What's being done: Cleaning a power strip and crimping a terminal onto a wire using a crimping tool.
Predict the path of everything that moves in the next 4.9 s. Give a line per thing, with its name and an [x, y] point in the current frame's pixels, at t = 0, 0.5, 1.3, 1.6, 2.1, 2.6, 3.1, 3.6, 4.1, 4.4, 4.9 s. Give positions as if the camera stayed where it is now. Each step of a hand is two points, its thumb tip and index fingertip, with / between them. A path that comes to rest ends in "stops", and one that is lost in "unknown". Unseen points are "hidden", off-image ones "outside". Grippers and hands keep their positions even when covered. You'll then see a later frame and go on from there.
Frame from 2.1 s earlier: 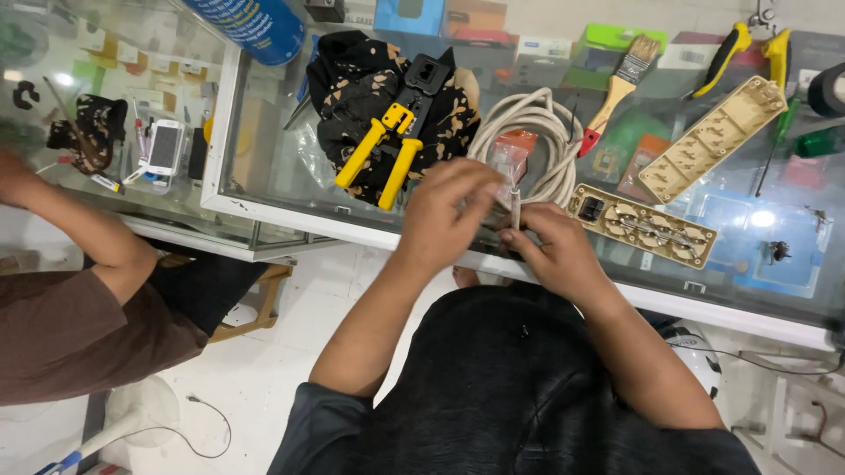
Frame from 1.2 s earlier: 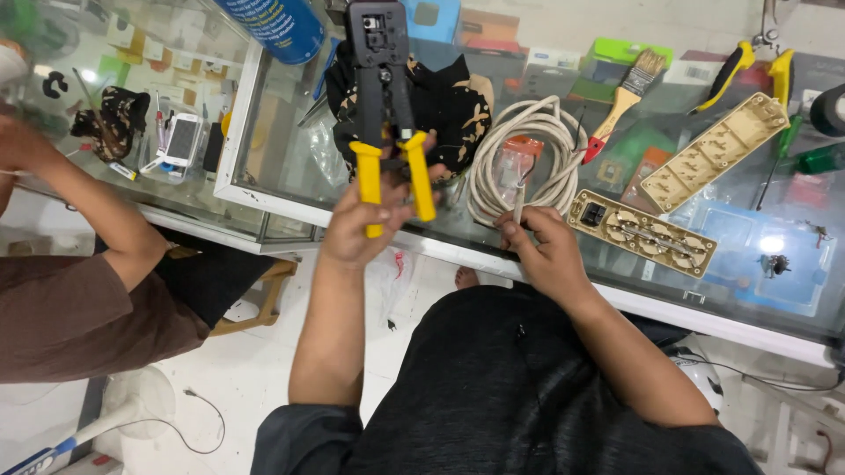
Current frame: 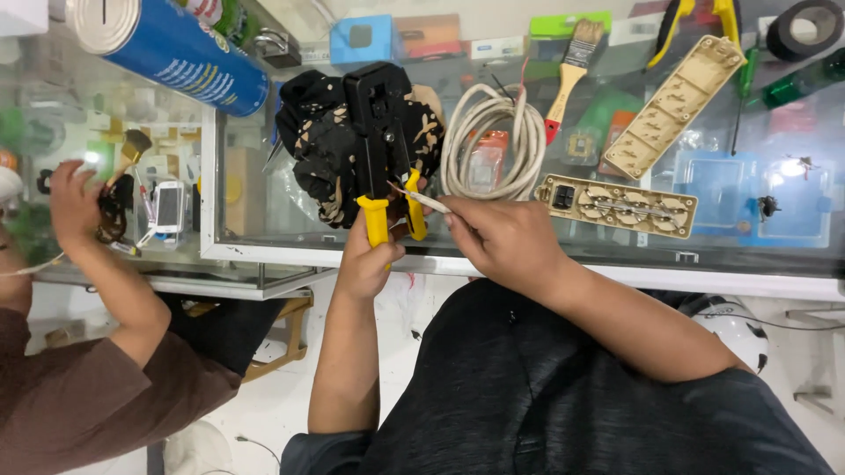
black crimping tool with yellow handles: [384, 156] [409, 155] [413, 152] [376, 152] [390, 150] [420, 153] [403, 147] [432, 145] [421, 142] [433, 143] [434, 153]
coiled white cable: [492, 145] [500, 142] [503, 148] [508, 154] [509, 154] [509, 149] [504, 149] [500, 134] [502, 127] [506, 126] [494, 126]
left hand: [406, 250]/[403, 183] [409, 244]/[372, 157] [433, 246]/[375, 159] [418, 238]/[400, 170] [422, 247]/[409, 178] [432, 248]/[399, 166] [422, 236]/[378, 163] [430, 234]/[402, 158] [436, 243]/[405, 155] [437, 249]/[427, 163] [441, 260]/[447, 208]
right hand: [452, 215]/[442, 202] [455, 206]/[447, 203] [461, 207]/[456, 199] [480, 216]/[472, 209] [499, 203]/[486, 203] [493, 206]/[482, 204] [473, 212]/[464, 207] [457, 191]/[459, 185] [462, 181]/[461, 176] [468, 184]/[467, 182] [472, 189]/[470, 190]

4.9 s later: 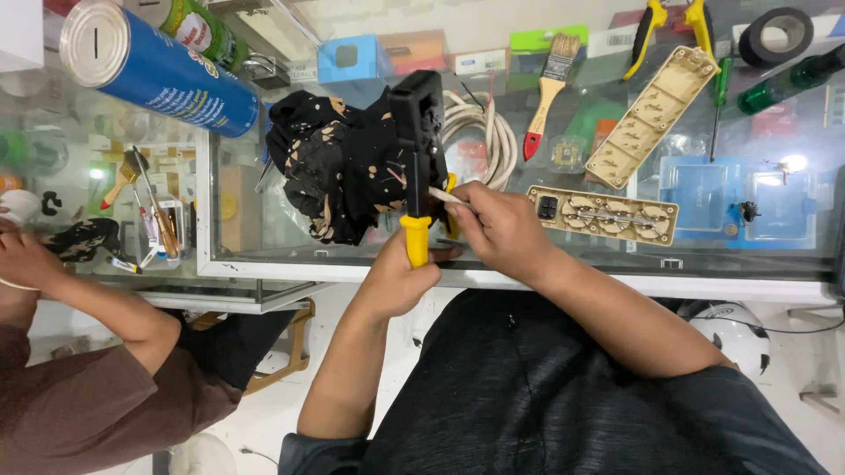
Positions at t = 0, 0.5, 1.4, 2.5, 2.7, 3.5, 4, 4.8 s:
black crimping tool with yellow handles: [420, 169] [475, 176] [414, 157] [481, 178] [493, 180] [499, 211] [491, 202] [506, 214]
coiled white cable: [475, 142] [431, 133] [463, 142] [422, 132] [425, 131] [418, 133] stops
left hand: [430, 273]/[435, 221] [430, 255]/[416, 163] [422, 267]/[427, 187] [433, 244]/[422, 164] [440, 239]/[423, 158] [429, 226]/[427, 173] [433, 225]/[422, 179] [438, 210]/[429, 186]
right hand: [456, 204]/[455, 204] [471, 188]/[464, 210] [457, 197]/[453, 199] [475, 177]/[451, 197] [481, 177]/[464, 201] [496, 213]/[468, 207] [487, 206]/[469, 202] [471, 211]/[464, 218]

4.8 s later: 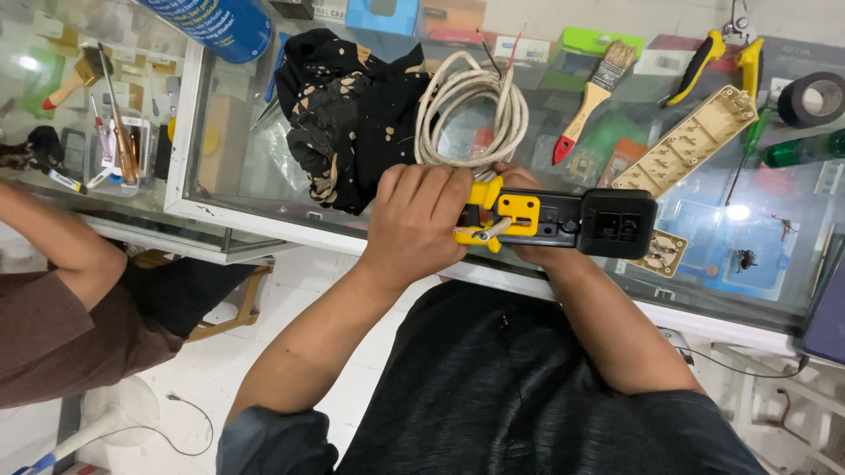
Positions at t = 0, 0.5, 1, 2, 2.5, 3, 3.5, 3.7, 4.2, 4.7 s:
black crimping tool with yellow handles: [544, 219] [533, 191] [494, 148] [480, 154] [453, 156] [471, 191] [435, 202] [425, 204] [435, 203] [432, 204]
short piece of white cable sheath: hidden hidden hidden hidden [403, 146] [468, 161] [531, 175] [497, 229] [495, 230] [496, 222]
left hand: [470, 199]/[470, 172] [470, 198]/[468, 167] [474, 204]/[461, 183] [438, 212]/[441, 193] [411, 219]/[403, 173] [420, 220]/[421, 183] [428, 302]/[443, 245] [433, 315]/[458, 239] stops
right hand: [501, 207]/[487, 212] [507, 199]/[494, 185] [492, 186]/[487, 189] [477, 193]/[468, 207] [470, 215]/[470, 187] [430, 172]/[434, 168] [539, 185]/[547, 170] [504, 242]/[521, 227] [511, 230]/[508, 217] [517, 221]/[512, 208]

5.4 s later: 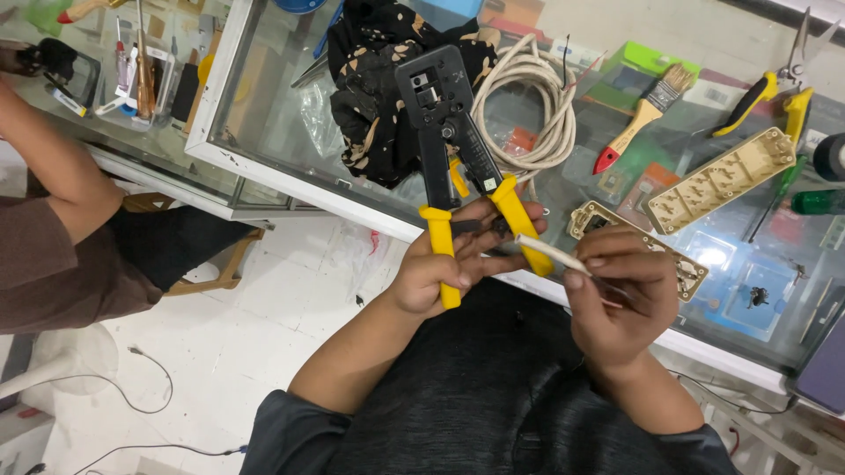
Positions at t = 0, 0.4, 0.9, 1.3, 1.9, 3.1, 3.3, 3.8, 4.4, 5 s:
black crimping tool with yellow handles: [462, 169] [429, 184] [460, 200] [506, 172] [518, 192] [419, 100] [423, 99] [426, 118] stops
short piece of white cable sheath: [552, 253] [532, 259] [614, 284] [647, 247] [631, 264] [687, 256] [755, 277] [641, 317] [565, 296] [566, 290]
left hand: [466, 291]/[512, 194] [494, 284]/[492, 189] [454, 328]/[533, 236] [416, 208]/[425, 121] [452, 142]/[463, 127] [396, 169]/[376, 97] [411, 173]/[376, 98] [616, 309]/[637, 295] [583, 273]/[588, 279] [584, 267]/[590, 273]
right hand: [566, 266]/[594, 269] [544, 271]/[564, 269] [610, 283]/[605, 269] [627, 262]/[625, 247] [652, 283]/[674, 282] [719, 255]/[744, 232] [784, 277]/[807, 259] [659, 317]/[667, 273] [667, 301]/[703, 270] [669, 296]/[696, 259]

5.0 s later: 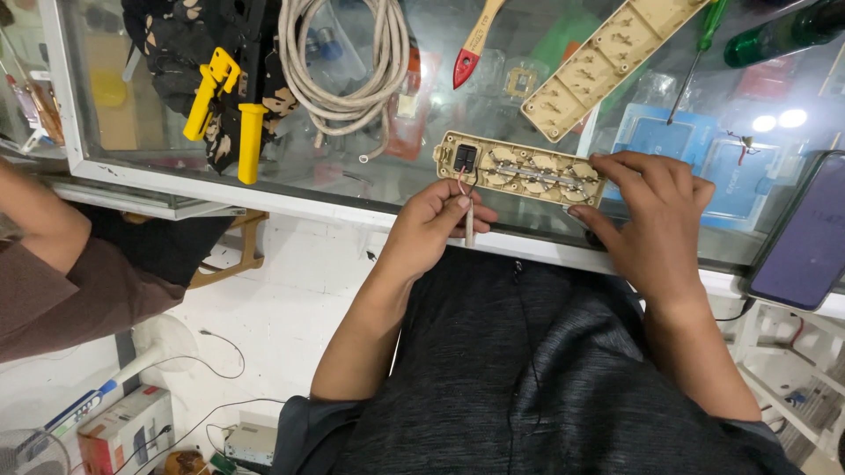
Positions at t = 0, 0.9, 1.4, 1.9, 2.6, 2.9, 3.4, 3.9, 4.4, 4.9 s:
short piece of white cable sheath: [470, 223] [469, 222] [469, 221] [503, 252] [511, 262] [505, 258] [504, 219] [503, 190] [519, 229] [639, 176]
short pink wire: hidden hidden hidden hidden hidden hidden [519, 280] [509, 245] [485, 232] [323, 189]
short black wire: hidden hidden hidden hidden hidden hidden [535, 269] [532, 216] [541, 224] hidden
left hand: [467, 197]/[477, 202] [468, 193]/[482, 202] [467, 193]/[479, 198] [489, 226]/[493, 211] [493, 262]/[498, 255] [491, 256]/[499, 250] [520, 262]/[525, 257] [509, 233]/[514, 225] [482, 229]/[484, 233] [337, 201]/[334, 204]
right hand: [571, 209]/[593, 160] [572, 209]/[591, 159] [573, 210]/[592, 160] [553, 237]/[559, 196] [523, 250]/[515, 237] [516, 243]/[509, 232] [525, 260]/[535, 213] [543, 213]/[533, 201] [561, 209]/[540, 215] [656, 178]/[631, 185]

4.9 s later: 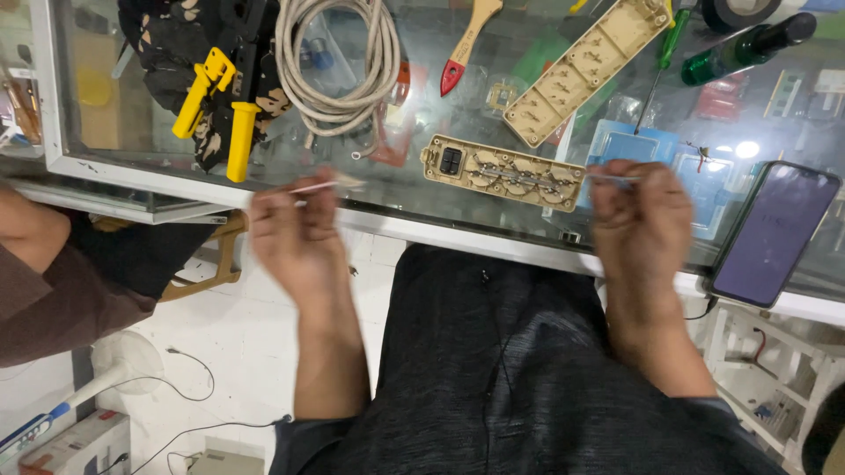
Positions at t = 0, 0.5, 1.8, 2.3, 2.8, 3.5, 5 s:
short piece of white cable sheath: [610, 178] [584, 159] [654, 179] [639, 178] stops
short pink wire: [317, 187] [416, 184] [428, 207] [501, 229] [492, 264] [488, 243] [416, 256]
left hand: [330, 200]/[327, 203] [381, 178]/[377, 184] [408, 187]/[406, 182] [496, 209]/[493, 205] [478, 251]/[480, 254] [475, 220]/[482, 221] [392, 241]/[399, 243]
right hand: [625, 183]/[603, 191] [610, 129]/[600, 121] [644, 189]/[650, 178] [527, 257]/[524, 226] [513, 276]/[497, 278] [505, 261]/[489, 256] [431, 274]/[427, 256]

